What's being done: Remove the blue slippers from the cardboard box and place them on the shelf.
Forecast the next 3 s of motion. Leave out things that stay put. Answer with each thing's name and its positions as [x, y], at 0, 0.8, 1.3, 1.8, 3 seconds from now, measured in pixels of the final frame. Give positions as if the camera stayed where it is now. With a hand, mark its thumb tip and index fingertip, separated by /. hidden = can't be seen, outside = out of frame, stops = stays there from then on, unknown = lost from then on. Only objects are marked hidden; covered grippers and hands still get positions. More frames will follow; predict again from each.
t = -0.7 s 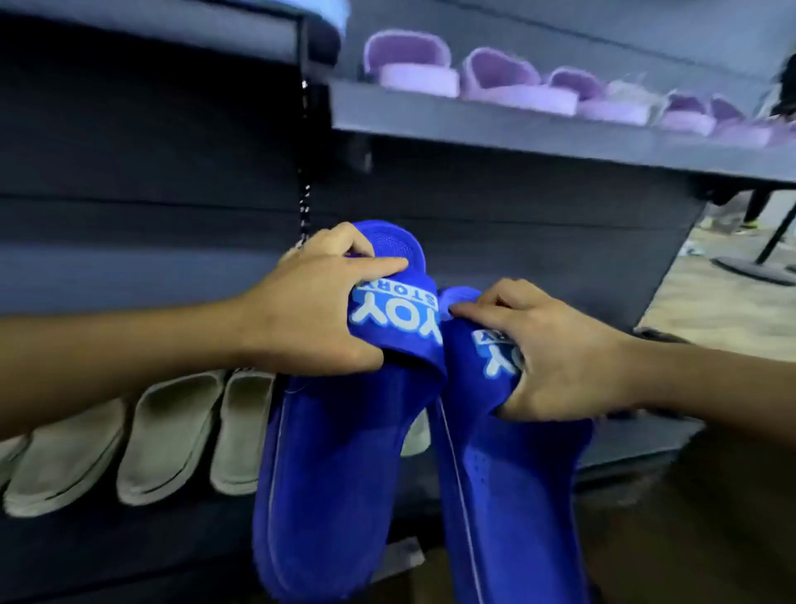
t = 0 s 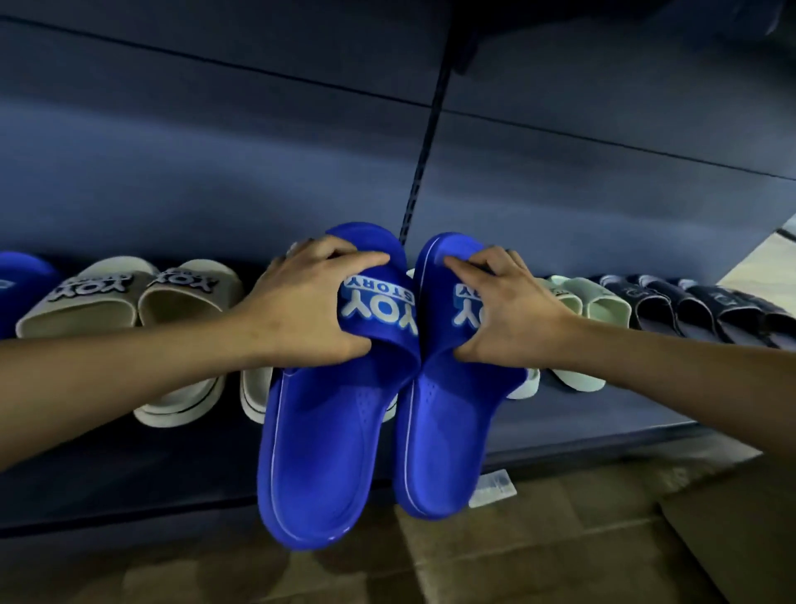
blue slipper with white logo: [338, 389] [150, 358] outside outside outside
blue slipper with white logo: [454, 380] [325, 344] outside outside outside
left hand: [367, 340]/[395, 248] [134, 311]/[194, 225] outside outside outside
right hand: [445, 344]/[434, 248] [292, 306]/[274, 190] outside outside outside

